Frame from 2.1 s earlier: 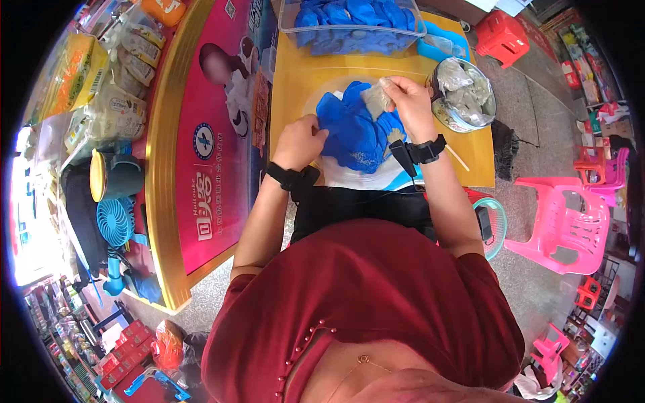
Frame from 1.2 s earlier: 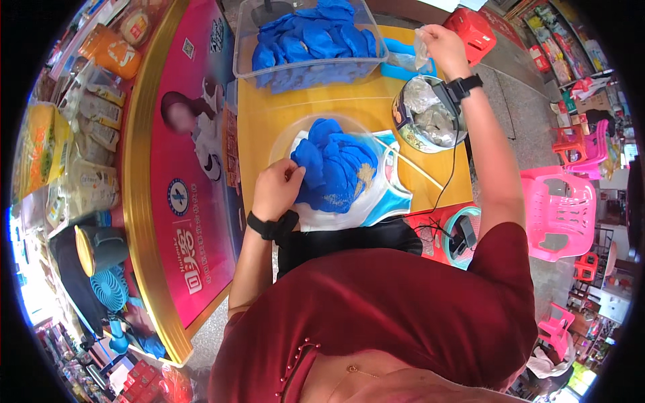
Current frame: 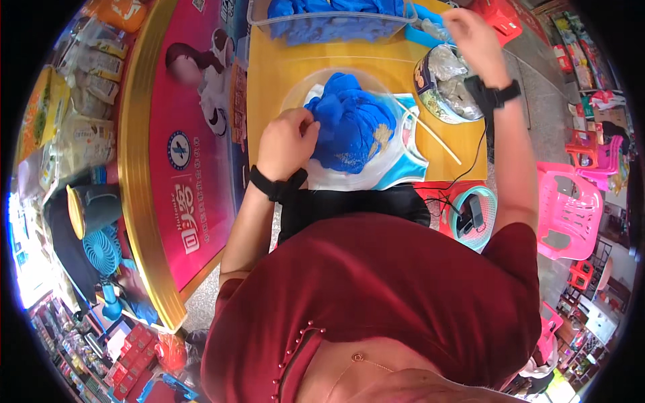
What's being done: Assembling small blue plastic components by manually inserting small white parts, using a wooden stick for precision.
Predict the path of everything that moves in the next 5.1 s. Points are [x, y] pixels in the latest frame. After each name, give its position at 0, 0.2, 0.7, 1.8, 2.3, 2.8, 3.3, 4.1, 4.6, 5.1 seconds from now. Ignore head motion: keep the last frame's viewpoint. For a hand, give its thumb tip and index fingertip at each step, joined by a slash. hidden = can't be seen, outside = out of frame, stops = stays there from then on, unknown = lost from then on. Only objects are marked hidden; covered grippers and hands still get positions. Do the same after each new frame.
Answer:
stack of blue fabric pieces: [350, 123] [349, 131] [330, 130] [319, 107] [327, 107] [312, 96] [296, 90] [333, 116] [342, 97] [323, 94]
round clear plastic lid: [341, 125] [341, 125] [341, 125] [341, 125] [341, 125] [336, 128] [336, 131] [345, 141] [343, 140] [347, 131]
left hand: [313, 127]/[307, 126] [333, 120]/[330, 116] [282, 122]/[282, 117] [305, 123]/[277, 109] [315, 101]/[302, 88] [288, 94]/[279, 86] [270, 88]/[257, 81] [314, 117]/[309, 101] [323, 99]/[317, 82] [306, 92]/[295, 75]
right hand: [436, 32]/[434, 12] [354, 115]/[346, 100] [342, 128]/[326, 79] [349, 104]/[341, 85] [358, 96]/[360, 84] [348, 109]/[352, 103] [319, 103]/[331, 89] [370, 79]/[366, 71] [352, 84]/[343, 71] [389, 117]/[386, 101]

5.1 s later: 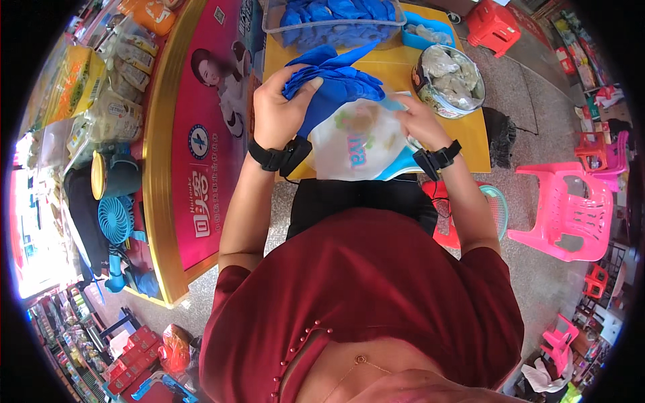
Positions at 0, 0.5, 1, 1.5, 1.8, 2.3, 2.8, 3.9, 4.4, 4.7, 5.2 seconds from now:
stack of blue fabric pieces: [331, 81] [372, 63] [381, 49] [365, 54] [368, 55] [373, 57] [373, 61] [355, 123] stops
round clear plastic lid: [357, 125] [394, 71] [446, 39] outside [447, 3] [461, 6] [466, 10] [351, 128] stops
thin wooden stick: [437, 128] [437, 128] [437, 128] [437, 128] [437, 128] [437, 128] [437, 128] [417, 116] [447, 82] [452, 77] [454, 80]
small blue fabric pouch: hidden hidden hidden hidden hidden hidden hidden [303, 97] [275, 127] [293, 145] [294, 146]
left hand: [316, 80]/[307, 66] [359, 58]/[345, 42] [363, 42]/[353, 31] [350, 50]/[341, 41] [352, 51]/[345, 41] [357, 53]/[349, 44] [355, 57]/[346, 47] [320, 93]/[313, 89] [287, 115]/[276, 109] [309, 136]/[294, 133] [303, 128]/[294, 127]
right hand: [395, 113]/[392, 100] [442, 90]/[444, 69] [489, 65]/[489, 51] [482, 23]/[485, 8] [484, 30]/[483, 12] [491, 35]/[491, 19] [501, 39]/[509, 27] [427, 117]/[435, 117] [463, 107]/[465, 106] [462, 81]/[464, 79] [444, 123]/[446, 121]

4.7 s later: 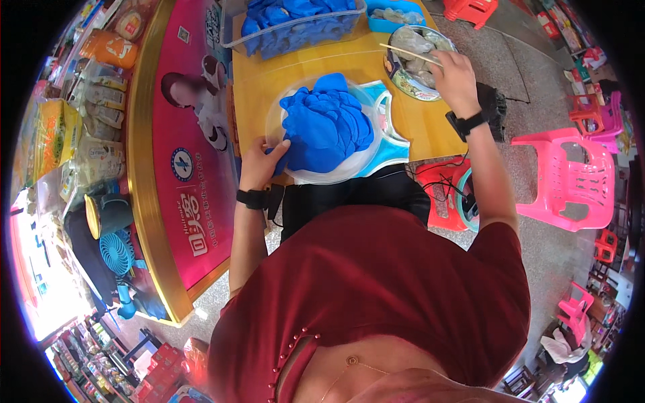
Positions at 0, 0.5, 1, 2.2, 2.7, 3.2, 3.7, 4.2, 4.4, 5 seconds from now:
small blue fabric pouch: [272, 153] [273, 155] [299, 121] [310, 125] [304, 121] [306, 121] [300, 116] [300, 115] [306, 104] [311, 100]
small clear plastic bag of beige filling: hidden hidden hidden hidden [412, 49] [439, 28] [355, 104] [357, 122] [353, 117] [336, 128]
left hand: [286, 142]/[273, 141] [278, 135]/[271, 135] [289, 101]/[298, 113] [301, 127]/[302, 122] [295, 125]/[298, 121] [297, 128]/[298, 123] [289, 120]/[293, 117] [290, 119]/[293, 115] [298, 112]/[297, 106] [308, 107]/[303, 103]
right hand: [436, 60]/[437, 57] [423, 107]/[425, 104] [335, 124]/[332, 116] [336, 115]/[340, 110] [414, 47]/[407, 41] [440, 19]/[436, 19] [369, 98]/[362, 88] [365, 124]/[358, 114] [356, 111]/[348, 104] [330, 115]/[325, 110]

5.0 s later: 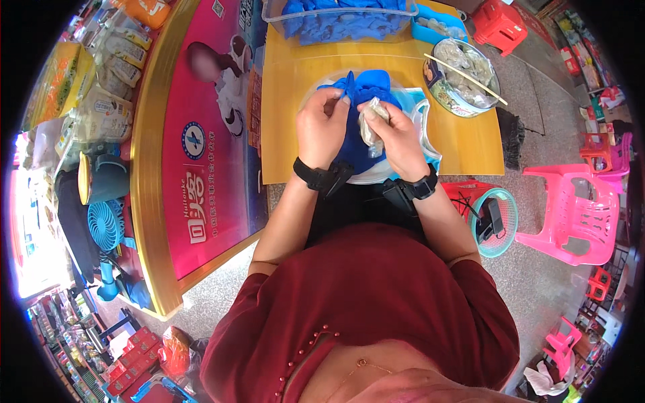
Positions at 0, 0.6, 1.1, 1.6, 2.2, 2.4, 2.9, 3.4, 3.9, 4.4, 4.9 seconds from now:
small blue fabric pouch: [350, 93] [340, 102] [358, 112] [352, 106] [354, 108] [354, 103] [354, 108] [355, 106] [363, 115] stops
small clear plastic bag of beige filling: [372, 126] [358, 122] [378, 112] [364, 131] [370, 116] [366, 127] [371, 131] [361, 132] [376, 136] [364, 135] [370, 136]
left hand: [345, 100]/[340, 95] [338, 105]/[343, 99] [358, 110]/[361, 104] [350, 109]/[352, 103] [350, 111]/[351, 105] [351, 109]/[351, 105] [353, 111]/[355, 105] [351, 113]/[351, 106] [361, 118]/[362, 112] stops
right hand: [369, 111]/[362, 106] [353, 108]/[353, 111] [373, 111]/[380, 106] [366, 116]/[361, 111] [363, 104]/[373, 100] [373, 102]/[369, 104] [369, 110]/[367, 110] [372, 115]/[375, 105] [375, 109]/[381, 105] [372, 116]/[374, 105] [380, 117]/[385, 108]

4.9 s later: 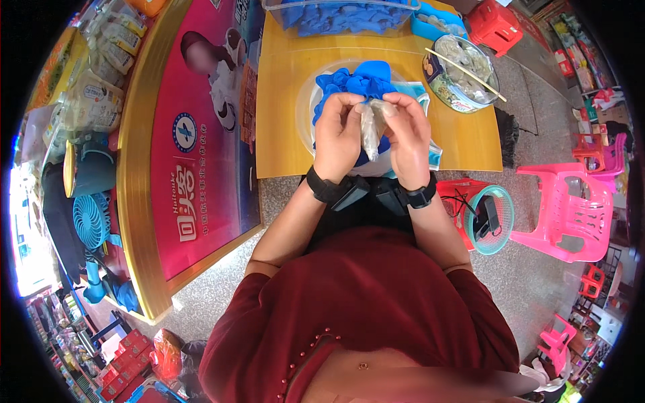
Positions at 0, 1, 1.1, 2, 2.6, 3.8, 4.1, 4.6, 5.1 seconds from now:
small blue fabric pouch: [361, 103] [360, 102] [360, 102] [365, 107] [366, 114] [351, 108] [348, 109] [353, 110] [358, 116]
small clear plastic bag of beige filling: [371, 129] [369, 127] [369, 127] [371, 133] [375, 129] [379, 119] [379, 118] [380, 119] [386, 128]
left hand: [359, 106]/[361, 102] [358, 108]/[362, 100] [358, 107]/[360, 100] [361, 110]/[364, 104] [362, 112]/[366, 109] [360, 105]/[358, 95] [362, 104]/[363, 101] [366, 103]/[370, 104] [374, 112]/[380, 108]
right hand: [382, 109]/[387, 100] [381, 105]/[381, 108] [381, 104]/[380, 107] [382, 108]/[377, 111] [375, 110]/[376, 106] [377, 119]/[377, 106] [379, 119]/[378, 109] [374, 123]/[373, 111] [372, 123]/[371, 119]

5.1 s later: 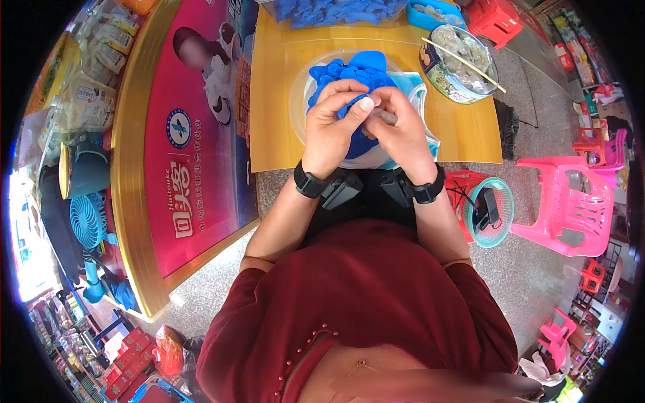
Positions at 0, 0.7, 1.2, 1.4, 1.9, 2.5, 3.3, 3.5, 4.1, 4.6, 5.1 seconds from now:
small clear plastic bag of beige filling: [381, 119] [380, 115] [365, 113] [367, 109] [389, 105] [385, 105] [374, 115] [369, 121] [369, 122] [366, 121] [367, 128]
left hand: [368, 103]/[374, 99] [363, 95]/[377, 97] [346, 87]/[371, 86] [347, 89]/[372, 87] [368, 102]/[356, 86] [363, 102]/[358, 90] [360, 100]/[357, 96] [357, 100]/[353, 97] [350, 95]/[350, 91] [352, 94]/[358, 93] [361, 101]/[371, 102]
right hand: [366, 114]/[366, 110] [367, 113]/[369, 102] [364, 116]/[364, 100] [361, 111]/[364, 97] [376, 101]/[378, 101] [371, 113]/[373, 97] [374, 118]/[371, 104] [364, 126]/[360, 112] [375, 124]/[367, 109] [379, 115]/[371, 102] [372, 119]/[371, 119]

